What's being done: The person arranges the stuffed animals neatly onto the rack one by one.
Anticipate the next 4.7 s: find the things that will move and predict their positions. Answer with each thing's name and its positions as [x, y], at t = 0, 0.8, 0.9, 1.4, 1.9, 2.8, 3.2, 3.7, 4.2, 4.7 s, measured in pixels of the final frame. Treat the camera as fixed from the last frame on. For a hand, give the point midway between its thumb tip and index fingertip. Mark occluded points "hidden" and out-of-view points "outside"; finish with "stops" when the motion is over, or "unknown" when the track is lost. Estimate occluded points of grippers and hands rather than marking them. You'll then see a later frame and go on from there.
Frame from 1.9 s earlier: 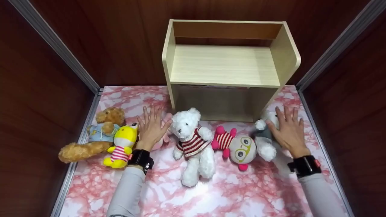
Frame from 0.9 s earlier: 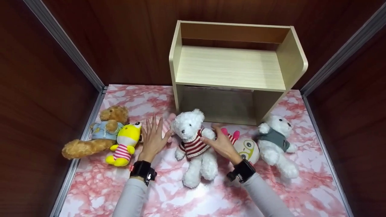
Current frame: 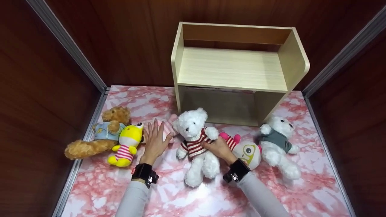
white teddy bear in red-striped sweater: [197, 145] [211, 133] [211, 132] [210, 135] [210, 134] [224, 123] [233, 113] [239, 104] [241, 99] [241, 100]
left hand: [171, 126] [192, 130] [199, 131] [212, 138] [212, 135] [210, 130] [206, 133] [206, 138] stops
right hand: [206, 138] [220, 129] [221, 129] [219, 133] [220, 133] [235, 121] [241, 113] [250, 102] [252, 97] [251, 98]

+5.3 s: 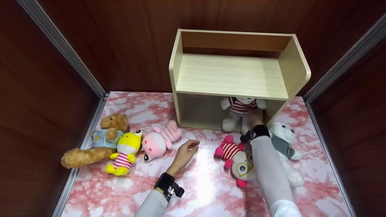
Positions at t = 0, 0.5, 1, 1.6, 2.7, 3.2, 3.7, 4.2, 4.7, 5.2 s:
white teddy bear in red-striped sweater: [241, 107] [242, 109] [248, 118] stops
white teddy bear in green sweater: [282, 146] [282, 146] [282, 146] [282, 146] hidden [290, 140] [286, 138] [267, 137] [246, 140] [232, 142]
left hand: [202, 142] [202, 142] [200, 141] [194, 138] [194, 138] [194, 136] [195, 134] [198, 133] [210, 129] [222, 127]
right hand: [251, 105] [251, 110] [251, 115] [290, 125] unknown

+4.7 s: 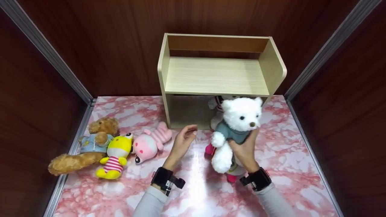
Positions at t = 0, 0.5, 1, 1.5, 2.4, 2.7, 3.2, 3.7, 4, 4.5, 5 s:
white teddy bear in green sweater: [233, 133] [220, 135] [211, 136] [204, 136] [196, 134] [196, 133] [200, 120] [203, 106] [204, 102] [205, 102] [203, 104]
left hand: [199, 127] [210, 124] [208, 125] [202, 127] [187, 127] [187, 124] [187, 124] [189, 126] [189, 127] [193, 126] [192, 131]
right hand: [243, 127] [229, 129] [218, 131] [216, 131] [209, 136] [202, 136] [207, 122] [213, 108] [213, 103] [213, 100] [212, 107]

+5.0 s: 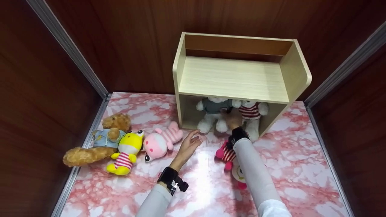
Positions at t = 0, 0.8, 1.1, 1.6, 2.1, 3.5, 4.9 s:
left hand: [204, 133] [213, 124] [214, 121] [219, 121] [217, 125] [139, 119] [105, 135]
right hand: [226, 110] [227, 128] [231, 128] [246, 128] [250, 132] [247, 133] [238, 143]

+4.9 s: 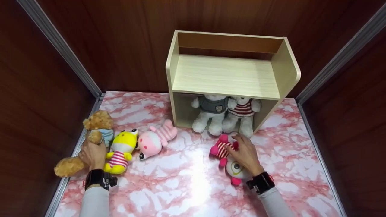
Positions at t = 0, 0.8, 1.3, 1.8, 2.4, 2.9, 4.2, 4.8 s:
brown teddy bear in blue shirt: [99, 139] [106, 126] [135, 124] [171, 130] [188, 133] [193, 132] [190, 139] [174, 140]
left hand: [99, 134] [109, 121] [147, 129] [181, 138] [193, 136] [199, 142] [187, 135] [172, 137]
right hand: [232, 140] [232, 138] [226, 133] [217, 127] [215, 127] [222, 125] [219, 110] [206, 116]

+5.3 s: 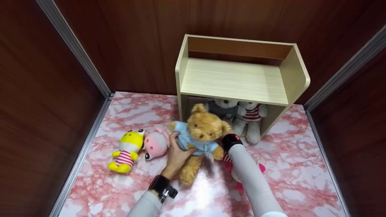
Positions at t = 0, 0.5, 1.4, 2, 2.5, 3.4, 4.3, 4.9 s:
brown teddy bear in blue shirt: [195, 142] [203, 119] [202, 105] [199, 107] stops
light pink frog plush: [159, 143] [159, 143] [159, 143] [159, 143] [159, 143] [159, 143] [159, 143] [160, 151]
left hand: [191, 138] [200, 116] [199, 99] [210, 113] [211, 112] [192, 127] [166, 136] [166, 140]

